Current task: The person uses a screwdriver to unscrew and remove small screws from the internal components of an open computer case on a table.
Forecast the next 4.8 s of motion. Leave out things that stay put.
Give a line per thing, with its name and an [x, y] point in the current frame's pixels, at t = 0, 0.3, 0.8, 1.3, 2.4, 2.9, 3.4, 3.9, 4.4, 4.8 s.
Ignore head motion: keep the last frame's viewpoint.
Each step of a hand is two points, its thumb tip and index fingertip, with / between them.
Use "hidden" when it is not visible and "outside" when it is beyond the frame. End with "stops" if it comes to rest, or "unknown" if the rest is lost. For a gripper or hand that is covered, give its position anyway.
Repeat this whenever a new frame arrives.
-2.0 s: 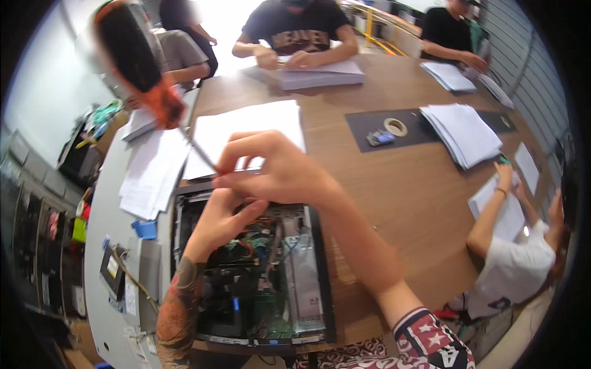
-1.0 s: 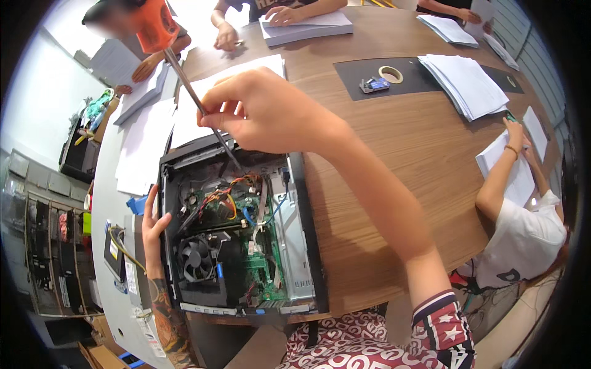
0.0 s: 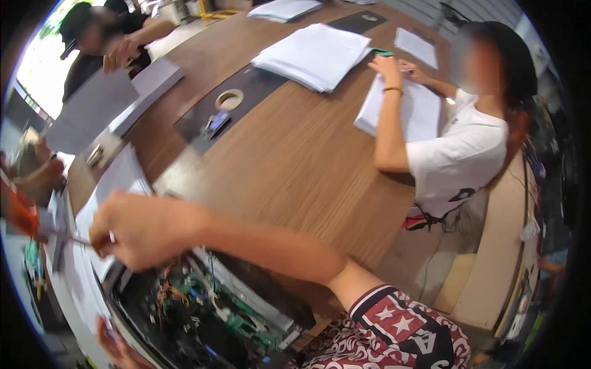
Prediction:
long screwdriver with orange and black handle: [65, 235] [94, 182] [93, 191] [73, 214] [86, 209] [79, 232] [79, 213] [103, 205] [132, 175] [148, 159]
open black computer case: [203, 304] [228, 283] stops
left hand: [117, 338]/[99, 321] [100, 232]/[98, 196] [155, 232]/[140, 212] [157, 233]/[150, 227] [160, 236]/[158, 226] [151, 235]/[143, 227] [158, 233]/[157, 235] [153, 230]/[158, 220] [169, 225]/[171, 217] [181, 227]/[175, 229]
right hand: [111, 254]/[109, 253] [132, 209]/[125, 210] [137, 218]/[134, 207] [127, 235]/[130, 221] [134, 241]/[139, 221] [133, 242]/[131, 231] [126, 236]/[118, 225] [301, 212]/[310, 195] [363, 143]/[374, 147] [173, 209]/[169, 186]

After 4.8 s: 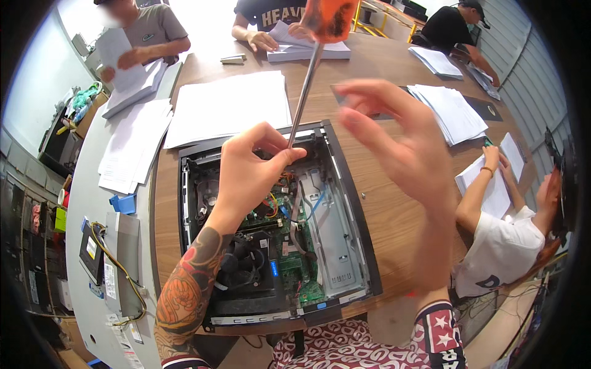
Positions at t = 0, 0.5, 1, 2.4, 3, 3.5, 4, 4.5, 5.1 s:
long screwdriver with orange and black handle: [307, 83] [257, 73] [233, 77] [243, 81] [251, 81] [250, 84] [263, 82] [263, 86] [237, 81]
left hand: [291, 153]/[283, 151] [275, 139]/[277, 130] [268, 139]/[266, 128] [257, 145]/[268, 126] [270, 145]/[273, 129] [270, 146]/[271, 132] [271, 145]/[269, 128] [245, 182]/[264, 179] [254, 180]/[264, 180]
right hand: [343, 120]/[344, 106] [273, 109]/[261, 100] [262, 122]/[254, 115] [265, 108]/[254, 99] [263, 112]/[259, 100] [258, 114]/[251, 107] [269, 103]/[268, 104] [261, 116]/[268, 109] [260, 118]/[253, 115]

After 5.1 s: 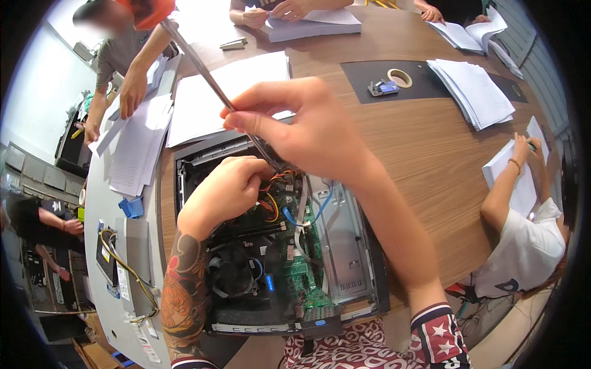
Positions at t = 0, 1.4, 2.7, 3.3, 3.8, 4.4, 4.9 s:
long screwdriver with orange and black handle: [208, 78] [155, 86] [232, 83] [236, 95] [242, 90] [249, 82] [222, 76]
left hand: [256, 179]/[267, 177] [256, 169]/[253, 156] [266, 155]/[268, 148] [266, 157]/[273, 149] [278, 151]/[265, 147] [269, 150]/[271, 143] [257, 150]/[267, 138]
right hand: [240, 118]/[235, 114] [222, 134]/[224, 126] [251, 108]/[246, 106] [248, 124]/[235, 124] [247, 116]/[243, 110] [255, 105]/[261, 100] [231, 115]/[242, 104]

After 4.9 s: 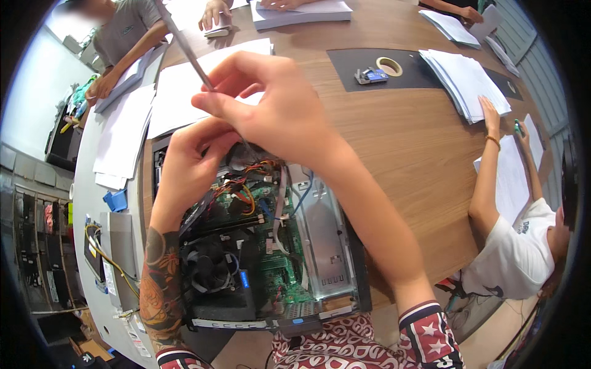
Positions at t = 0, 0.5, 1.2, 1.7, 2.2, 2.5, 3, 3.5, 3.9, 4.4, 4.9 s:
long screwdriver with orange and black handle: [194, 63] [201, 73] [218, 65] [230, 55] [155, 76] [133, 85] [186, 68] [197, 71] [200, 69] [187, 70] [197, 72]
left hand: [232, 139]/[243, 126] [243, 137]/[246, 123] [249, 132]/[246, 113] [243, 134]/[244, 115] [213, 136]/[214, 121] [209, 138]/[207, 127] [224, 138]/[230, 122] [237, 145]/[243, 132] [249, 138]/[244, 127] [237, 138]/[237, 130] [242, 140]/[237, 129]
right hand: [199, 103]/[213, 91] [210, 105]/[204, 103] [216, 99]/[210, 97] [220, 93]/[225, 87] [196, 115]/[205, 105] [193, 122]/[196, 115] [207, 111]/[202, 111] [198, 119]/[193, 105] [200, 116]/[204, 94] [200, 114]/[203, 97] [198, 117]/[198, 95]

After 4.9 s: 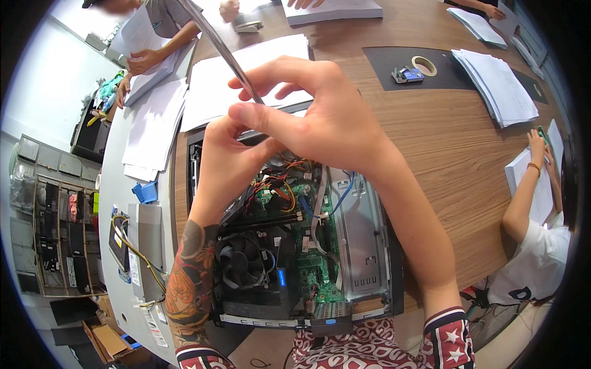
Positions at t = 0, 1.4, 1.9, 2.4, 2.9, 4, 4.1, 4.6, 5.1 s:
long screwdriver with orange and black handle: [235, 66] [228, 61] [213, 63] [207, 62] [219, 68] [274, 32] [272, 35] [276, 21] [264, 55]
left hand: [281, 137]/[275, 125] [282, 129]/[272, 109] [269, 121]/[267, 107] [262, 122]/[270, 105] [267, 120]/[270, 108] [280, 119]/[284, 97] [279, 118]/[284, 97] [290, 124]/[285, 107] [294, 128]/[293, 109]
right hand: [239, 112]/[238, 90] [247, 111]/[240, 95] [248, 109]/[243, 99] [250, 108]/[249, 94] [250, 115]/[251, 101] [270, 98]/[262, 92] [271, 99]/[263, 92] [276, 90]/[259, 83] [269, 103]/[264, 97]

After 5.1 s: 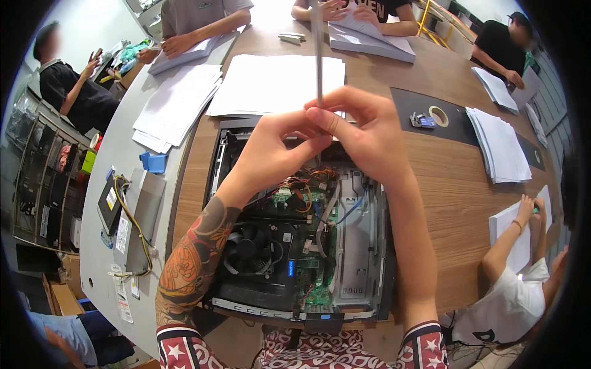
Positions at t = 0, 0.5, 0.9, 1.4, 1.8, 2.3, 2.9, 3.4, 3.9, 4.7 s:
long screwdriver with orange and black handle: [319, 74] [271, 69] [297, 73] [311, 72] [331, 80] [361, 85] [307, 74] [318, 69] [325, 68] [316, 74]
left hand: [325, 142]/[326, 126] [305, 126]/[316, 114] [319, 141]/[322, 132] [314, 133]/[317, 113] [321, 144]/[325, 125] [330, 162]/[337, 144] [319, 138]/[323, 124] [327, 131]/[321, 104] [316, 134]/[327, 116] [328, 143]/[329, 118]
right hand: [316, 115]/[310, 109] [298, 122]/[294, 103] [306, 118]/[309, 110] [303, 116]/[296, 101] [303, 124]/[325, 121] [300, 108]/[311, 109] [309, 113]/[305, 107] [305, 113]/[302, 102] [314, 107]/[304, 97] [317, 108]/[309, 101]

